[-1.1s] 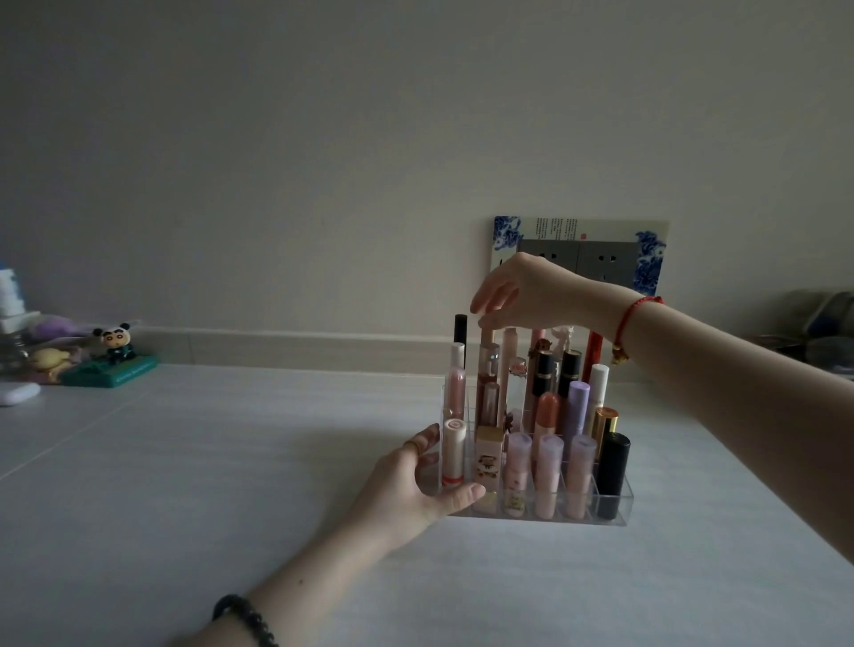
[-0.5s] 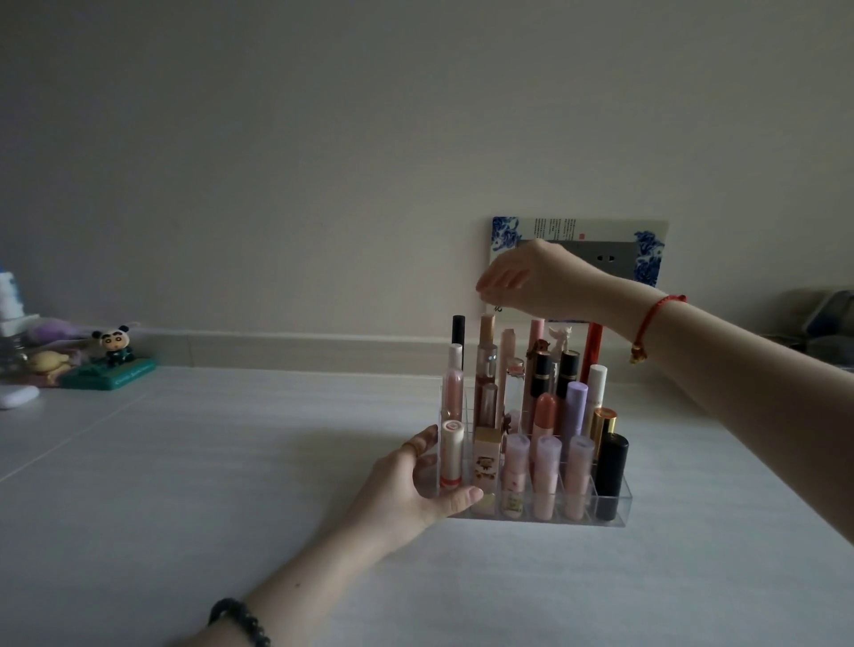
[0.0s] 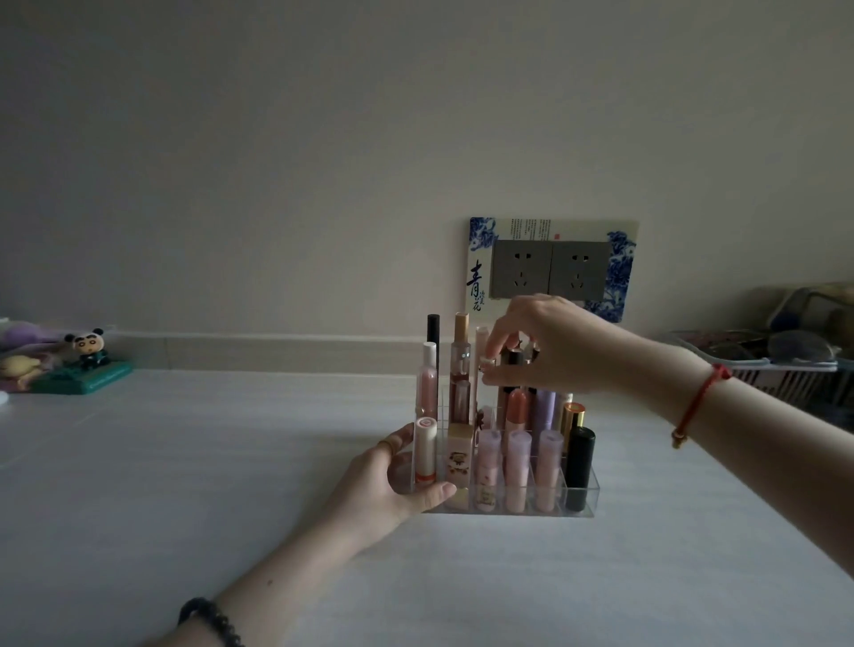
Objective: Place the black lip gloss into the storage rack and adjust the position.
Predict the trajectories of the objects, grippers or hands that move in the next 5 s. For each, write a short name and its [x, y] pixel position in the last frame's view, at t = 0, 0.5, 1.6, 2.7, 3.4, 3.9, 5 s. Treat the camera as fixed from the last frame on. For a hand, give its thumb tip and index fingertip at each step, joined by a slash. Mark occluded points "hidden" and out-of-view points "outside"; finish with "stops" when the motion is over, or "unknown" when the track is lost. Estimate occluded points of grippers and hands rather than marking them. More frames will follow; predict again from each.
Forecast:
left hand: [455, 494]/[438, 433] [411, 391]/[399, 360] [479, 382]/[461, 372] [501, 359]/[495, 343] [540, 401]/[509, 381] [537, 399]/[507, 372] [468, 444]/[465, 422]
right hand: [477, 373]/[478, 353] [473, 378]/[476, 360] [477, 373]/[476, 358] [547, 380]/[543, 370] [531, 390]/[536, 383] [534, 389]/[535, 378] [473, 433]/[480, 424]

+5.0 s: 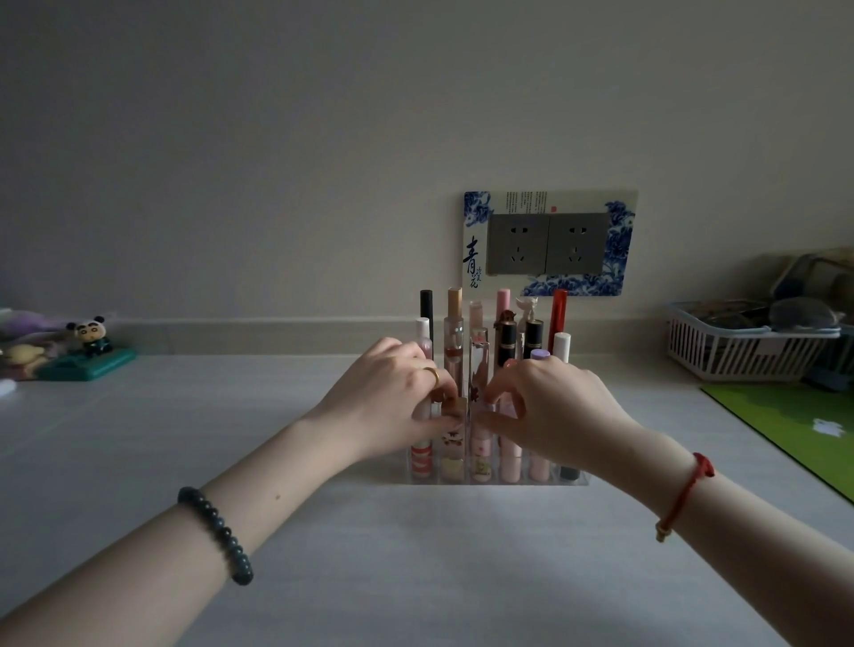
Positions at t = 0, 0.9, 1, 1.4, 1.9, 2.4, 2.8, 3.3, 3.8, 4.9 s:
left hand: [461, 417]/[459, 395] [452, 415]/[443, 389] [450, 411]/[443, 387] [428, 381]/[419, 372] [414, 382]/[408, 368] [414, 394]/[408, 380] [410, 405]/[403, 395] [410, 409]/[406, 399] [412, 416]/[406, 405] [443, 466]/[433, 432]
right hand: [466, 406]/[474, 398] [526, 341]/[507, 338] [526, 332]/[512, 340] [511, 345]/[521, 344] [492, 360]/[495, 352] [487, 368]/[488, 358] [493, 366]/[488, 354] [496, 365]/[488, 353] [505, 344]/[497, 338] [558, 474]/[547, 421]

